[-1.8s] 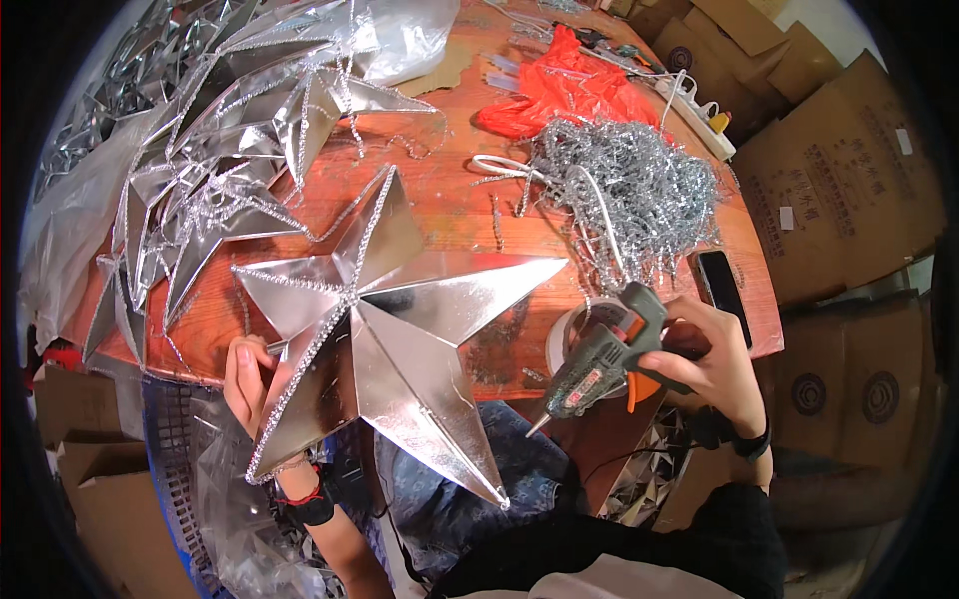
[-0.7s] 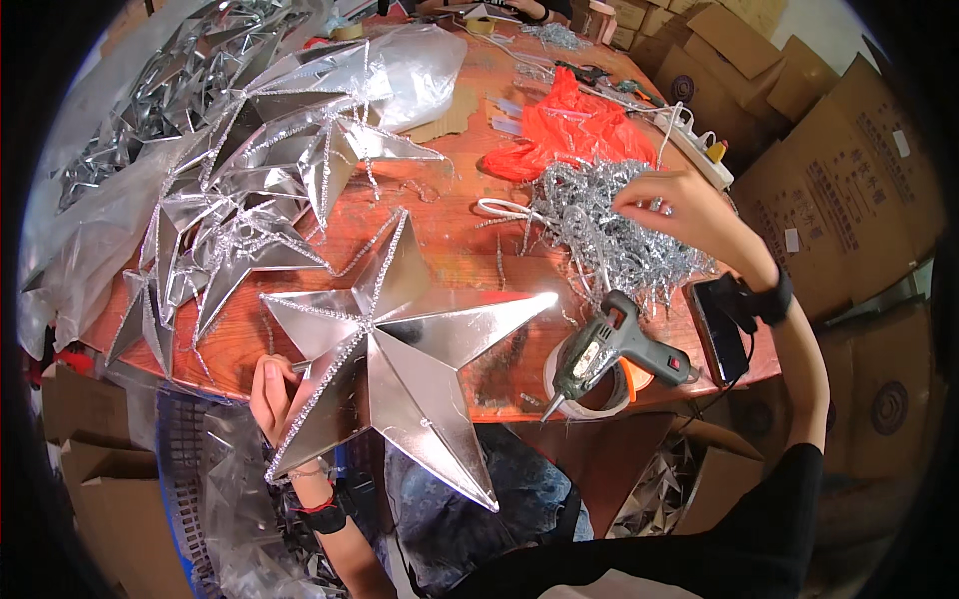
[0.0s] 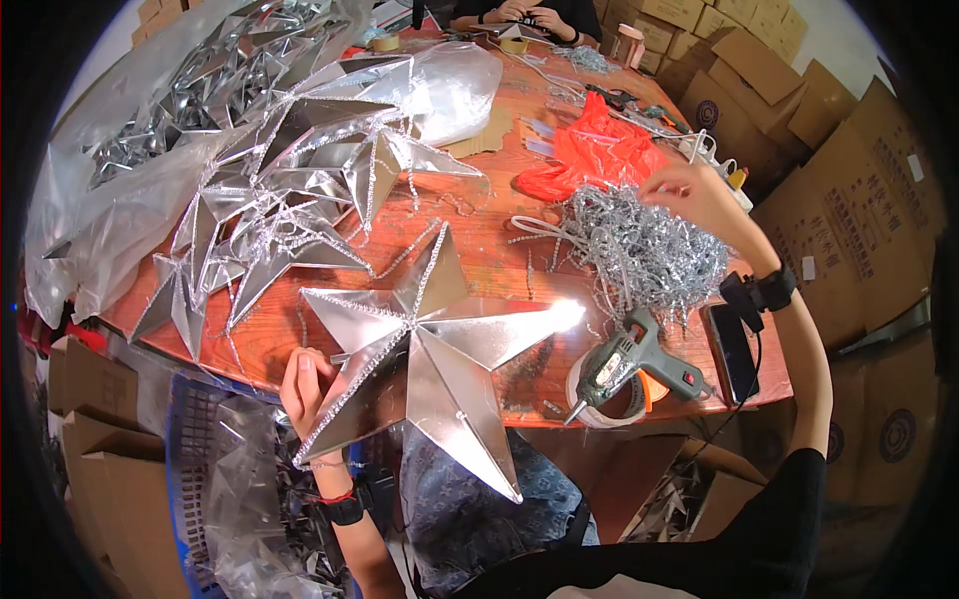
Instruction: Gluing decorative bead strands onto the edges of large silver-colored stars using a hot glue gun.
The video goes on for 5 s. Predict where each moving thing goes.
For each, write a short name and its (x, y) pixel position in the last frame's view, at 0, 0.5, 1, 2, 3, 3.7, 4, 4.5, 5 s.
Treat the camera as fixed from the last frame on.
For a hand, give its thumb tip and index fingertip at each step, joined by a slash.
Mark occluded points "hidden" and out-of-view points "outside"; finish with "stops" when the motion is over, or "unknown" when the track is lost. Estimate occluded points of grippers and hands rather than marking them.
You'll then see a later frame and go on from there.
silver bead strand: (637, 202) (702, 142) (747, 102) (871, 267) (683, 555) outside (510, 569) (524, 545) (528, 549)
left hand: (330, 371)/(312, 345) (321, 359)/(324, 364) (327, 365)/(321, 358) (272, 350)/(294, 372) (350, 418)/(321, 382) (370, 561)/(342, 517) (543, 570)/(525, 540) (525, 538)/(517, 531) (529, 543)/(517, 537)
right hand: (652, 199)/(648, 194) (741, 86)/(734, 75) (797, 54)/(788, 39) unknown

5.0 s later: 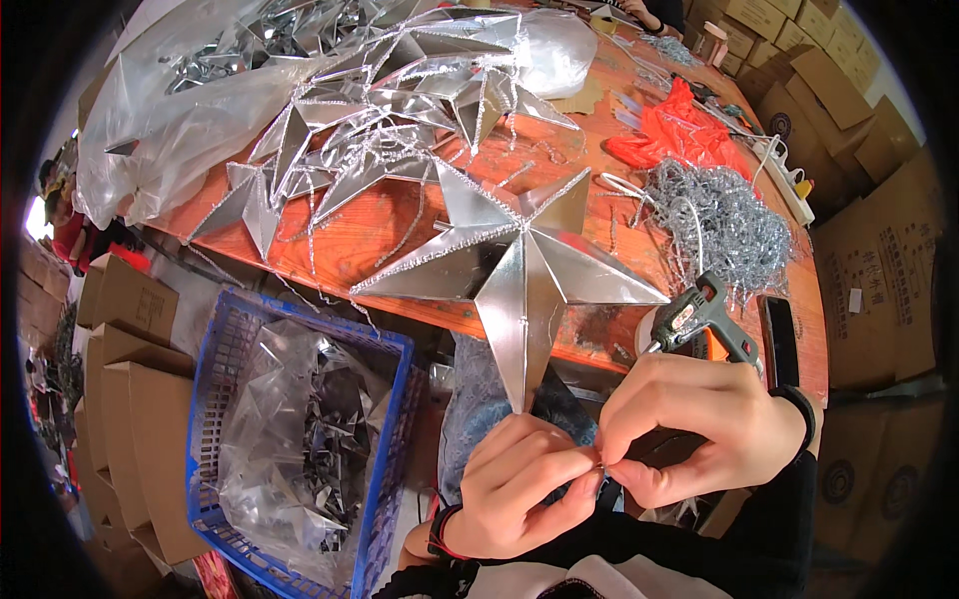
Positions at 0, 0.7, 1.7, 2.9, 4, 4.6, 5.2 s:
silver bead strand: (601, 469) (564, 413) (541, 360) (535, 361) (534, 355) stops
left hand: (595, 470)/(590, 457) (536, 494)/(536, 514) (547, 520)/(532, 526) (550, 515)/(534, 519) (540, 510)/(532, 513) (534, 506)/(524, 512) (524, 492)/(520, 508)
right hand: (627, 473)/(624, 452) (627, 346)/(625, 329) (553, 235)/(550, 216) (559, 241)/(550, 224) (561, 244)/(549, 230) (559, 241)/(545, 231) (556, 241)/(560, 228)

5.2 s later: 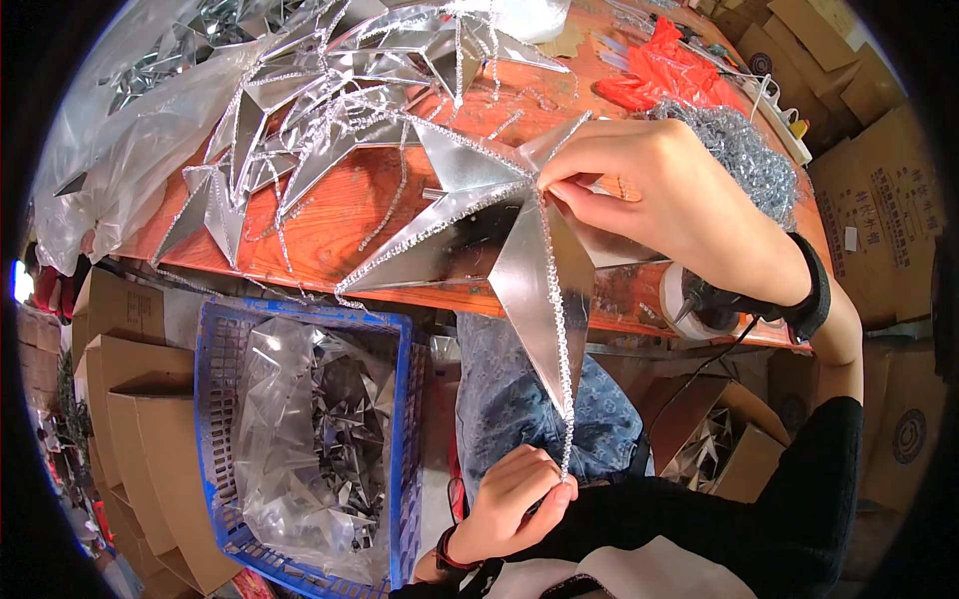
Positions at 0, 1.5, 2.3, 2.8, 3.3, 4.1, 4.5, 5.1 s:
large silver star: (521, 210) (534, 206) (478, 257) (494, 261) (503, 191) (510, 197) stops
dark green hot glue gun: (707, 299) (707, 299) (707, 299) (707, 299) (707, 299) (707, 299) (730, 267) (794, 174)
silver bead strand: (560, 329) (554, 302) (433, 342) (428, 371) (431, 239) (423, 241) stops
left hand: (565, 481)/(562, 497) (599, 397)/(489, 329) (463, 405)/(399, 374) (446, 420)/(371, 390) (430, 298)/(383, 263) (328, 391)/(282, 371) (467, 384)/(461, 339) (540, 359)/(554, 357)
right hand: (579, 199)/(581, 184) (798, 202)/(800, 206) (761, 249)/(767, 250) (773, 247)/(770, 252) (758, 260)/(757, 254) (786, 248)/(778, 257) (757, 271)/(757, 275) (771, 264)/(772, 232)

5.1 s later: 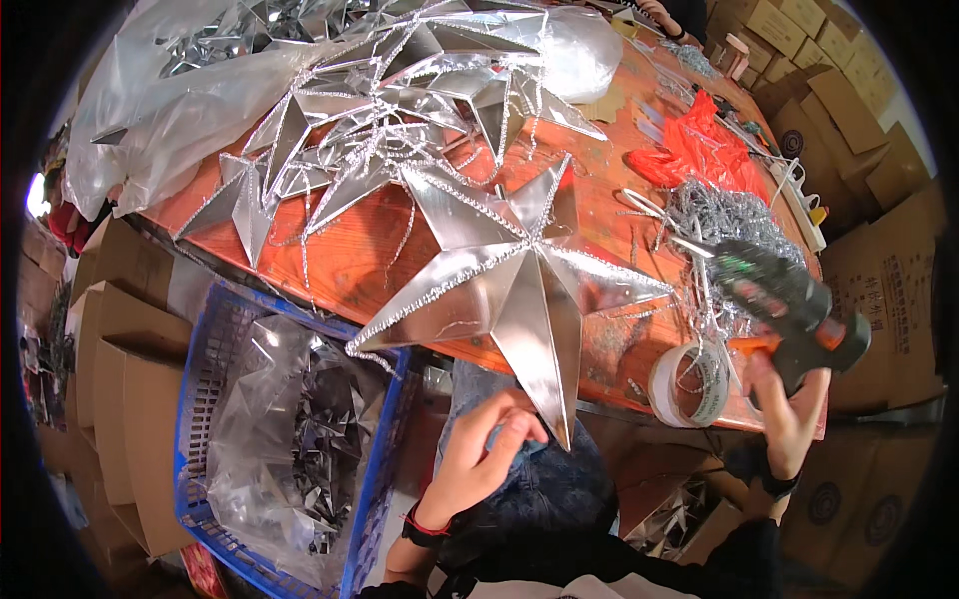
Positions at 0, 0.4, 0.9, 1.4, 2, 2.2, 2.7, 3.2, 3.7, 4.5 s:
dark green hot glue gun: (782, 299) (683, 289) (665, 278) (682, 322) (688, 369) (685, 386) (696, 444) (695, 444) (728, 365) (712, 343)
left hand: (525, 416)/(538, 415) (505, 402)/(512, 373) (506, 402)/(518, 381) (506, 404)/(515, 386) (500, 401)/(508, 381) (501, 404)/(507, 381) (496, 399)/(508, 383) (496, 397)/(507, 384) (489, 397)/(497, 380) (478, 399)/(483, 379)
right hand: (760, 357)/(767, 326) (679, 360)/(687, 311) (670, 350)/(675, 300) (678, 390)/(687, 336) (701, 415)/(713, 344) (687, 440)/(696, 388) (698, 487)/(707, 430) (700, 484)/(706, 430) (734, 402)/(746, 368) (761, 288)/(759, 278)

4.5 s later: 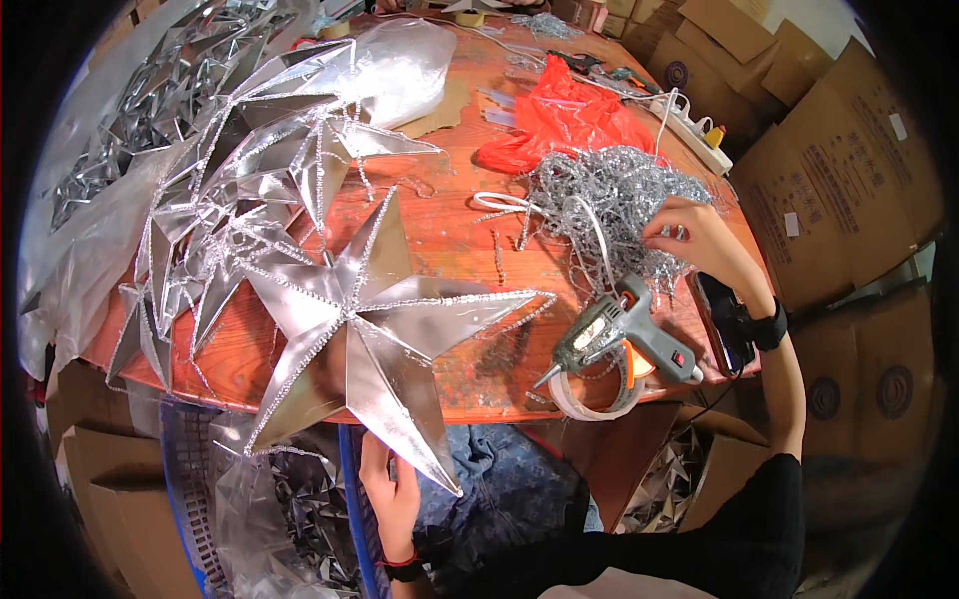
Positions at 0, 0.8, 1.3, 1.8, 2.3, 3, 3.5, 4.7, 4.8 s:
silver bead strand: (644, 237) (831, 199) (561, 485) (516, 526) (553, 528) (547, 530) (511, 484) (431, 431) (431, 431)
left hand: (399, 448)/(396, 429) (396, 442)/(397, 426) outside/(414, 575) (521, 533)/(525, 512) (546, 532)/(541, 521) (545, 532)/(538, 524) (505, 559)/(501, 554) (525, 565)/(519, 556) (524, 565)/(519, 556)

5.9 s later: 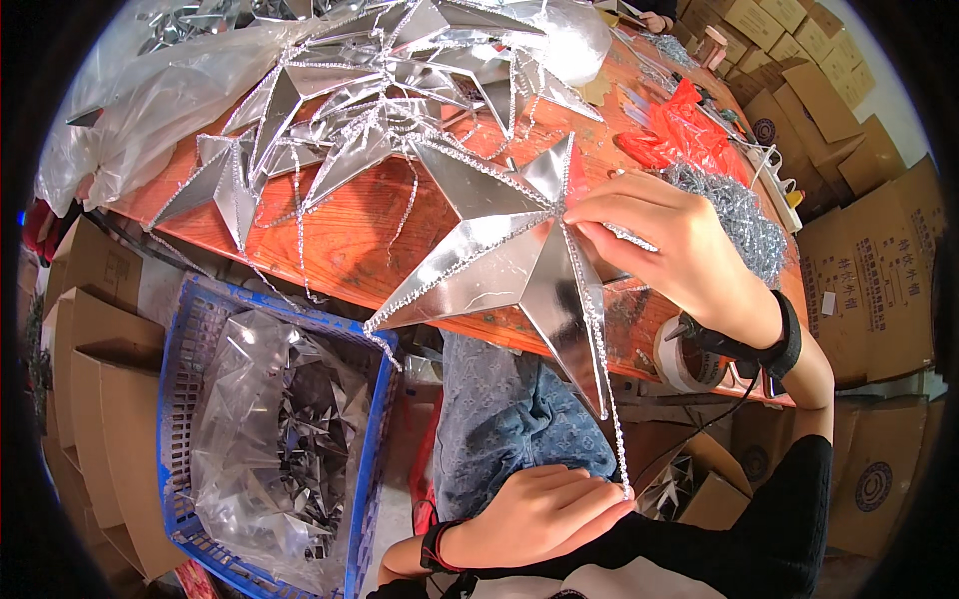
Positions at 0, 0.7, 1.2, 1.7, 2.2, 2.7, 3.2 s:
left hand: (619, 508)/(614, 498) (606, 501)/(598, 496) (597, 496)/(584, 493) (593, 484)/(581, 486) (597, 495)/(584, 495) (610, 500)/(592, 504) (592, 487)/(580, 486)

